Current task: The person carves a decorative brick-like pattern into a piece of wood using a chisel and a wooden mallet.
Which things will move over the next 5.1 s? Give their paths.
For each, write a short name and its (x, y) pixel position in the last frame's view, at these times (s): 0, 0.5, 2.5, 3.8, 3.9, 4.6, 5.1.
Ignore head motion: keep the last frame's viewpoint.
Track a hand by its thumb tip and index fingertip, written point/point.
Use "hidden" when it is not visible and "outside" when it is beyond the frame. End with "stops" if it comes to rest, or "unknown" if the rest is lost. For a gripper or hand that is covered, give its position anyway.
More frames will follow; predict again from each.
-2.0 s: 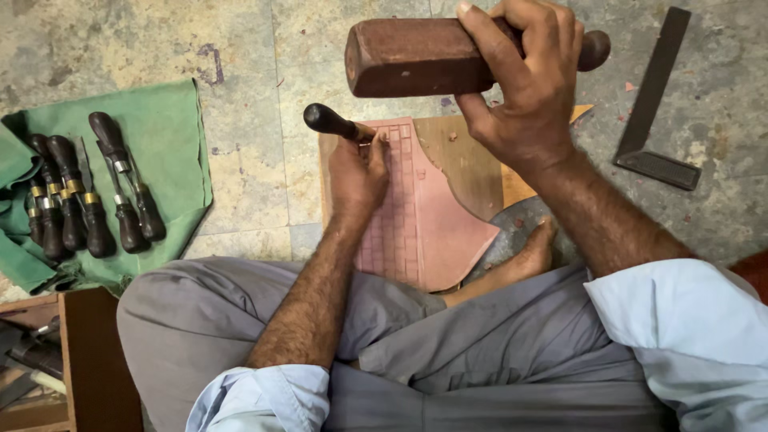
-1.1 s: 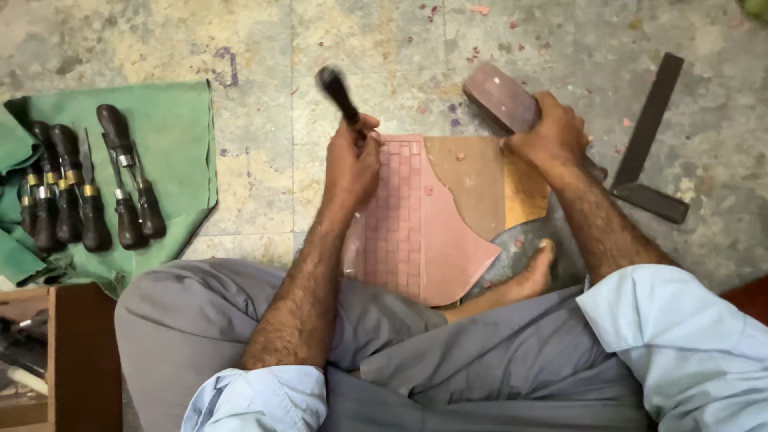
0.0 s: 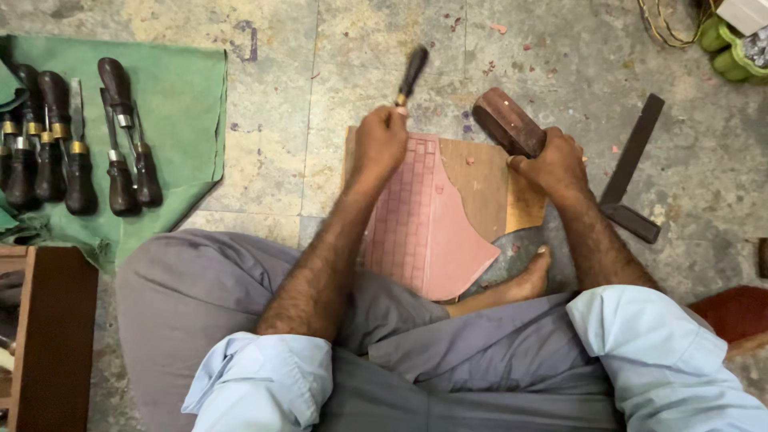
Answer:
wooden mallet: (522, 136) (540, 94) (540, 65) (536, 53) (540, 53) (563, 81) (508, 86)
dark-handled chisel with brass ferrule: (404, 94) (411, 83) (436, 102) (421, 94) (420, 92) (406, 121) (407, 132)
left hand: (402, 112)/(404, 126) (413, 125)/(418, 103) (434, 138)/(439, 119) (423, 132)/(428, 118) (426, 131)/(427, 117) (404, 155)/(410, 140) (406, 160)/(410, 144)
right hand: (512, 163)/(543, 140) (529, 123)/(562, 80) (536, 75)/(544, 70) (523, 73)/(544, 51) (524, 70)/(547, 50) (564, 123)/(590, 59) (524, 124)/(532, 63)

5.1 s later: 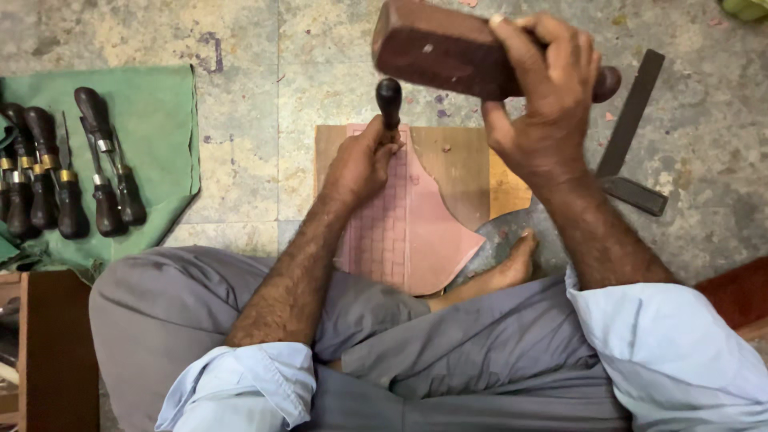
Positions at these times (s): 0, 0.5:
wooden mallet: (480, 58) (500, 52)
dark-handled chisel with brass ferrule: (390, 118) (387, 90)
left hand: (392, 146)/(394, 129) (388, 121)/(392, 111)
right hand: (504, 96)/(499, 29) (515, 86)/(515, 15)

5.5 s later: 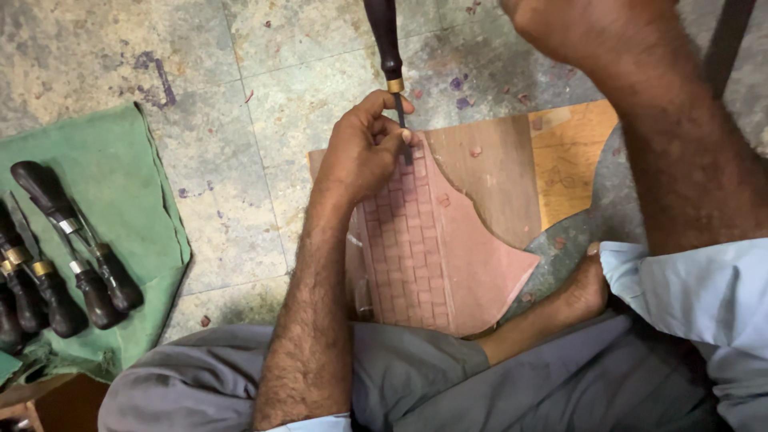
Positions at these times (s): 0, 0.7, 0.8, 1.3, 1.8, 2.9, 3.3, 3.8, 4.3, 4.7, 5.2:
wooden mallet: hidden outside outside (509, 49) (522, 30) stops
dark-handled chisel with brass ferrule: (394, 79) (388, 80) (389, 85) (354, 75) (39, 102) (367, 307) (339, 300) (274, 152) (251, 103) (268, 105) (379, 175)
left hand: (403, 132)/(413, 112) (404, 135)/(407, 120) (404, 139)/(407, 124) (380, 126)/(382, 113) (176, 143)/(152, 113) (377, 359)/(390, 336) (356, 347)/(366, 315) (318, 203)/(317, 169) (305, 147)/(299, 123) (314, 157)/(313, 127) (384, 221)/(396, 215)

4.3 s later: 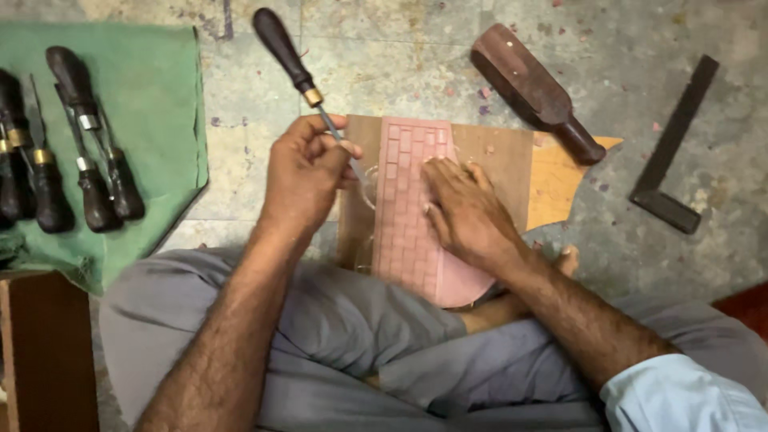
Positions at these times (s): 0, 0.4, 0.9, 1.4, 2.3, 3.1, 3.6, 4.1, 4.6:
dark-handled chisel with brass ferrule: (312, 96) (326, 103) (393, 189) (483, 207) (475, 191) (506, 182) (493, 190) (485, 197) (491, 198)
left hand: (345, 146)/(344, 125) (351, 156)/(356, 131) (385, 230)/(396, 228) (263, 235)/(272, 183) (420, 358)/(413, 323) (393, 346)/(382, 305) (412, 258)/(388, 224) (388, 278)/(372, 255) (403, 282)/(374, 241)
right hand: (431, 209)/(430, 165) (418, 203)/(428, 155) (426, 218)/(422, 170) (479, 220)/(488, 209) (464, 202)/(474, 197) (495, 200)/(504, 192) (489, 204)/(495, 200) (479, 209)/(488, 205) (483, 208)/(493, 201)

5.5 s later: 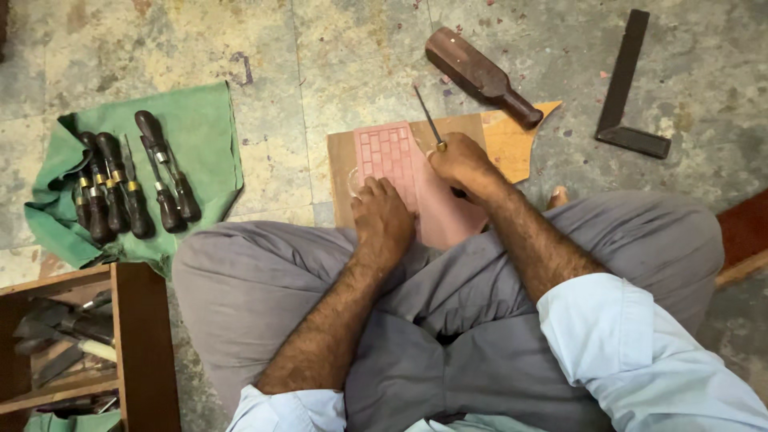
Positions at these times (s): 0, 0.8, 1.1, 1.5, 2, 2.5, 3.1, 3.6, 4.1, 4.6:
wooden mallet: (480, 76) (480, 76) (480, 76) (480, 76) (474, 71) (484, 65) (503, 73) (476, 53) (451, 74) (446, 62)
dark-handled chisel with brass ferrule: (440, 145) (447, 132) (442, 134) (407, 147) (356, 100) (381, 100) (370, 104) (372, 109) (386, 119) (377, 117)
left hand: (418, 214)/(380, 182) (430, 212)/(392, 168) (423, 217)/(395, 169) (369, 145)/(374, 136) (371, 128)/(375, 127) (380, 118)/(378, 99) (383, 127)/(378, 119) (388, 131)/(383, 124) (387, 135)/(388, 117) (389, 135)/(389, 125)
right hand: (434, 152)/(439, 159) (434, 141)/(433, 144) (433, 145)/(432, 146) (420, 158)/(410, 146) (464, 91)/(490, 57) (467, 87)/(507, 51) (498, 111)/(523, 66) (477, 88)/(492, 35) (460, 97)/(471, 43) (462, 86)/(470, 35)

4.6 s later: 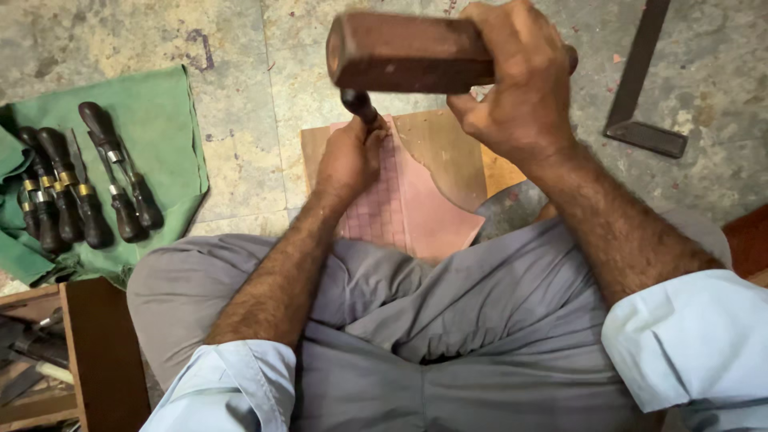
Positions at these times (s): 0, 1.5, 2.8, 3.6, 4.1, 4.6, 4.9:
wooden mallet: (442, 55) (435, 53) (473, 50) (432, 48) (423, 44) (428, 55) (419, 55)
dark-handled chisel with brass ferrule: (366, 113) (362, 117) (320, 96) (339, 112) (350, 113) stops
left hand: (379, 133)/(380, 120) (378, 134)/(380, 129) (357, 115)/(347, 107) (365, 124)/(361, 121) (368, 130)/(365, 120) stops
right hand: (461, 85)/(471, 25) (455, 76)/(461, 19) (472, 89)/(491, 22) (447, 79)/(452, 20) (434, 83)/(450, 9) (453, 74)/(436, 11) (442, 74)/(433, 13)

